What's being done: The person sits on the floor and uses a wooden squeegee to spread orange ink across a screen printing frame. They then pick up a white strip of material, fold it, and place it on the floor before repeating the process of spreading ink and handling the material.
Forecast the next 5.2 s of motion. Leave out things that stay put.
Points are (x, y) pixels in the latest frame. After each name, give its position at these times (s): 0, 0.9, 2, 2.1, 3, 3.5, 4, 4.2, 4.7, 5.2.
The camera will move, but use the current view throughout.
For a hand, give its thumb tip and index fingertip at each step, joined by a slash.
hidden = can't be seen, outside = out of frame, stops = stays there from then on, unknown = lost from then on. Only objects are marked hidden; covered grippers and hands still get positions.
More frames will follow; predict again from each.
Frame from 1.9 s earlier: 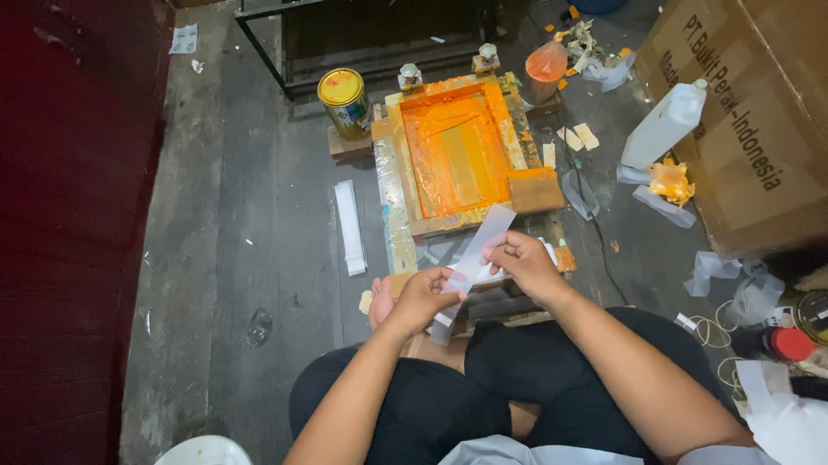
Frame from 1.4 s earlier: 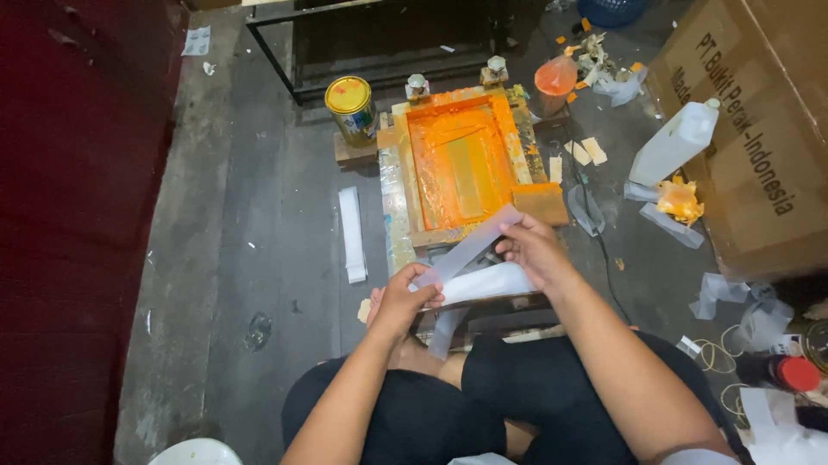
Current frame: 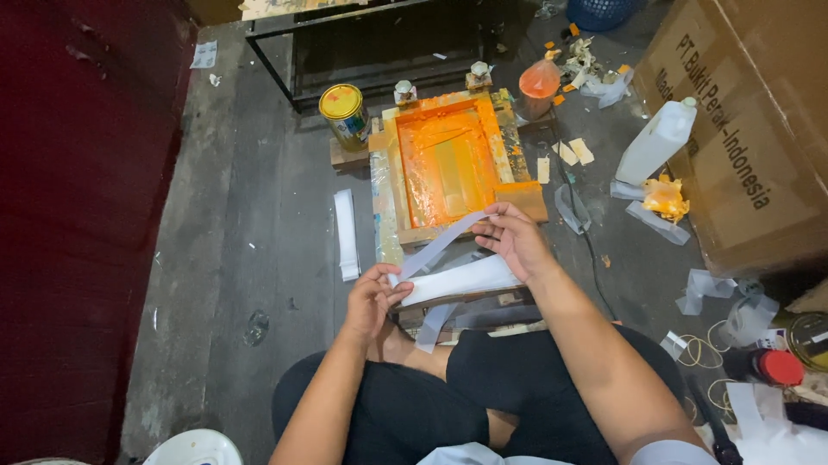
left hand: (387, 284)/(395, 273) (411, 283)/(410, 265) (413, 294)/(411, 271) (414, 293)/(412, 269) (411, 292)/(409, 267) stops
right hand: (491, 218)/(489, 212) (434, 258)/(438, 250) (434, 268)/(434, 271) (436, 264)/(435, 264) (459, 237)/(459, 244) (475, 225)/(476, 219) (488, 218)/(489, 208) (491, 217)/(492, 207) (495, 213)/(495, 205) (493, 216)/(487, 208)

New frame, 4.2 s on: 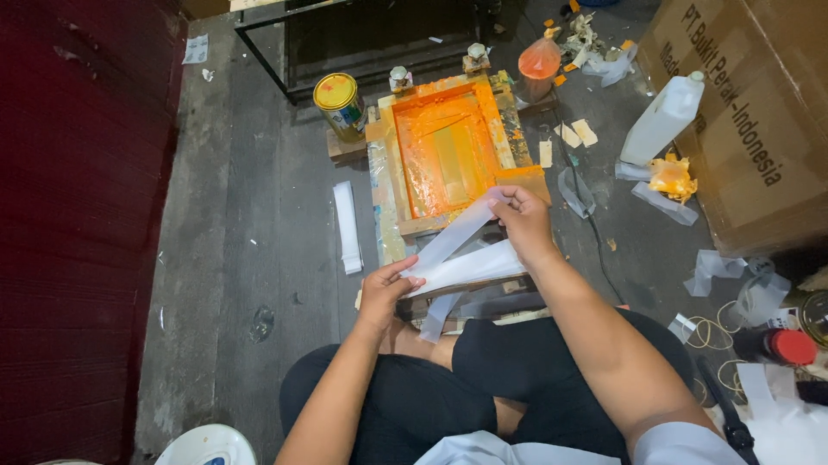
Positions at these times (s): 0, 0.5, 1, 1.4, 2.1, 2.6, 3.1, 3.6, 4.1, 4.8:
translucent white plastic strip: (453, 234) (452, 234) (446, 230) (417, 230) (414, 254) (383, 274) (398, 247) (450, 181) (452, 177) (463, 195)
wooden screen printing frame with orange ink: (445, 152) (445, 152) (445, 152) (445, 152) (446, 154) (447, 154) (433, 114) stops
wooden squeegee: (523, 181) (523, 181) (523, 181) (523, 181) (515, 179) (515, 179) (523, 98) (524, 95) (525, 96) (524, 105)
left hand: (414, 281)/(410, 256) (414, 282)/(410, 256) (411, 279)/(406, 256) (393, 273)/(389, 252) (384, 275)/(381, 256) (371, 277)/(365, 255) (406, 278)/(398, 251) (454, 231)/(438, 211) (463, 221)/(444, 206) (390, 231)/(365, 211)
right hand: (492, 202)/(493, 192) (496, 198)/(496, 190) (494, 201)/(488, 193) (482, 234)/(476, 198) (493, 220)/(489, 191) (494, 215)/(495, 194) (489, 139)/(484, 122) (485, 142)/(482, 122) (485, 145)/(481, 126) (485, 150)/(486, 134)

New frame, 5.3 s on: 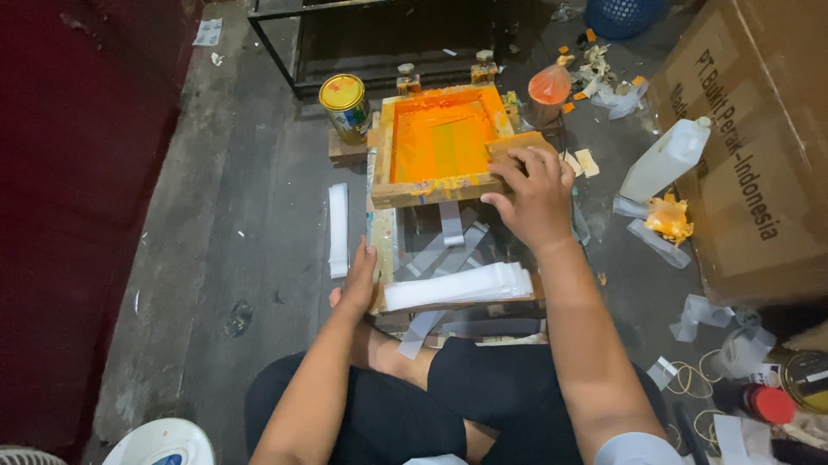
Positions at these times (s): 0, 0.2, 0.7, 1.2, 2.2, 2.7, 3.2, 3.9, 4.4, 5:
wooden screen printing frame with orange ink: (442, 142) (444, 154) (440, 165) stops
wooden squeegee: (521, 147) (515, 167) (500, 183) (491, 177) (430, 154) (432, 184) (436, 215) (425, 156) (427, 168) (429, 218)
left hand: (371, 245)/(361, 236) (369, 239)/(360, 227) (394, 246)/(375, 217) (392, 242)/(383, 219) (392, 233)/(381, 212) stops
right hand: (489, 196)/(494, 170) (488, 217)/(489, 184) (487, 237)/(480, 203) (478, 208)/(479, 189) (441, 168)/(420, 145) (442, 194)/(426, 174) (447, 226)/(441, 228) (422, 159)/(420, 156) (431, 184)/(426, 165) (434, 224)/(436, 229)

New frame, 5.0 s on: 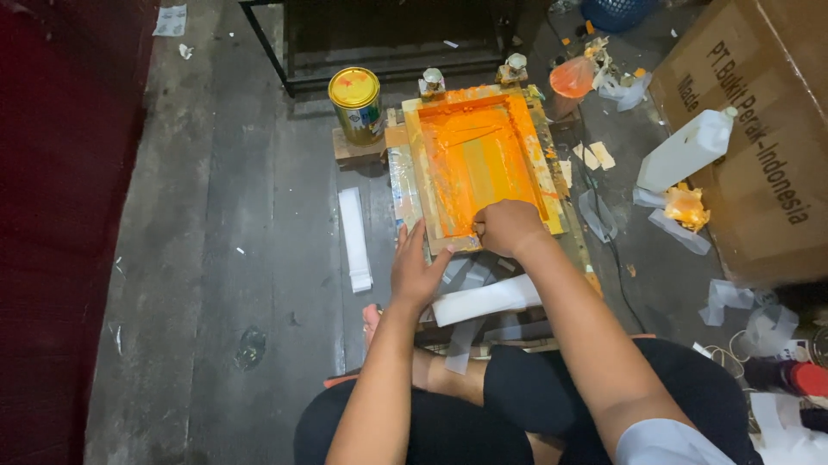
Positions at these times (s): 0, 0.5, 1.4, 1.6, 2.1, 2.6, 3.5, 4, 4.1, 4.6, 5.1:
wooden squeegee: (483, 226) (474, 177) (476, 194) (485, 226) (484, 227) (463, 162) (479, 226) (467, 173) (470, 180) (486, 224) (467, 164)
right hand: (484, 232)/(484, 237) (475, 179)/(476, 184) (478, 200)/(470, 200) (493, 233)/(483, 233) (488, 231)/(482, 232) (457, 161)/(453, 155) (484, 237)/(477, 230) (467, 183)/(460, 162) (469, 184)/(464, 169) (491, 234)/(483, 225) (462, 164)/(463, 161)

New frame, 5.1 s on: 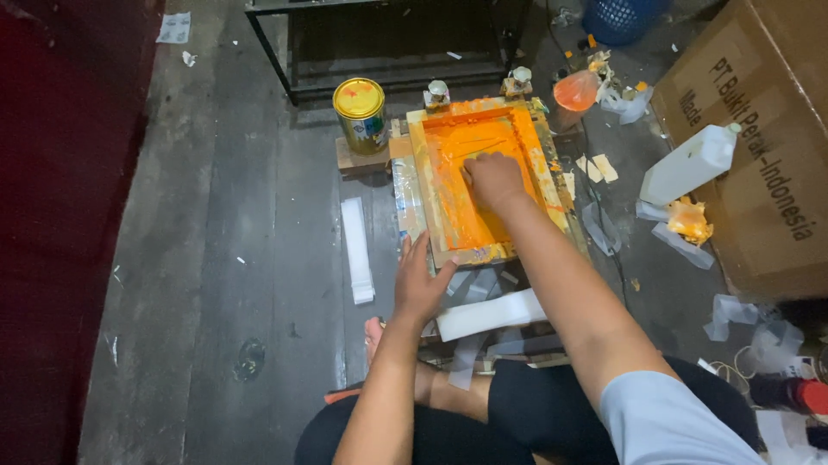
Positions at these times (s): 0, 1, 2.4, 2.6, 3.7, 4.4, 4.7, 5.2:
translucent white plastic strip: hidden hidden (623, 281) (623, 281) (623, 281) (615, 226) (599, 232) (694, 313)
wooden screen printing frame with orange ink: (481, 181) (481, 181) (492, 176) (495, 174) (503, 152) (509, 149) (513, 148) (512, 158)
wooden squeegee: (471, 176) (588, 213) (613, 215) (615, 212) (646, 166) (657, 155) (658, 158) (646, 175)
left hand: (457, 259)/(428, 234) (461, 271)/(431, 236) (458, 260)/(426, 233) (457, 256)/(430, 233) (460, 261)/(442, 243) (514, 268)/(505, 245) (495, 273)/(497, 259) (461, 300)/(476, 284)
right hand: (466, 176)/(467, 172) (572, 235)/(544, 211) (568, 256)/(558, 205) (570, 246)/(562, 204) (583, 203)/(602, 163) (580, 198)/(606, 161) (582, 200)/(606, 163) (577, 212)/(589, 182)

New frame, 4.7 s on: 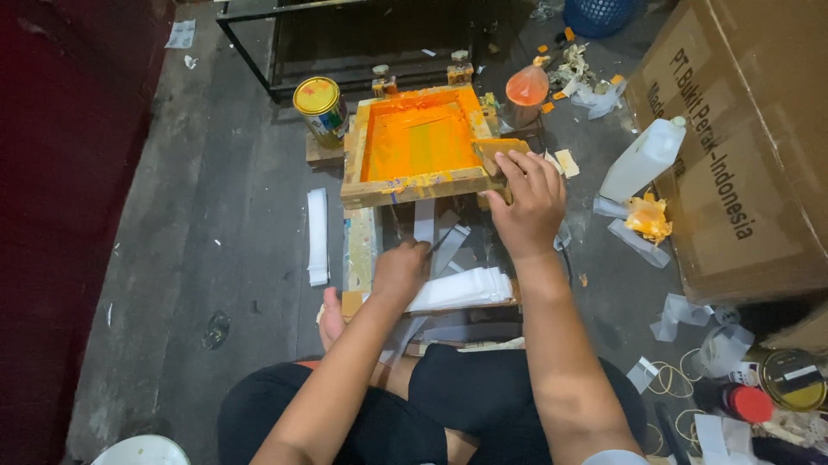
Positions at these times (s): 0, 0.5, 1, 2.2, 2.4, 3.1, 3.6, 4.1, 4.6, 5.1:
translucent white plastic strip: (424, 217) (385, 278) (361, 302) (320, 269) (330, 278) (337, 266) (338, 269) (341, 267) (341, 262) (347, 258)
wooden screen printing frame with orange ink: (419, 142) (418, 152) (422, 167) (411, 175) stops
wooden squeegee: (499, 151) (491, 169) (488, 199) (419, 235) stops
left hand: (423, 261)/(428, 249) (365, 282)/(376, 267) (340, 282)/(339, 276) (352, 282)/(344, 276) (360, 286)/(352, 281) (361, 286)/(355, 280) (361, 287)/(356, 281) (363, 285)/(357, 280) (360, 280)/(353, 271) (357, 277)/(351, 268)
right hand: (489, 193)/(498, 157) (486, 204)/(488, 175) (488, 232)/(478, 193) (352, 296)/(366, 287) (342, 283)/(353, 291) (395, 232)/(397, 237) (436, 208)/(432, 207) (440, 206)/(437, 201) stops

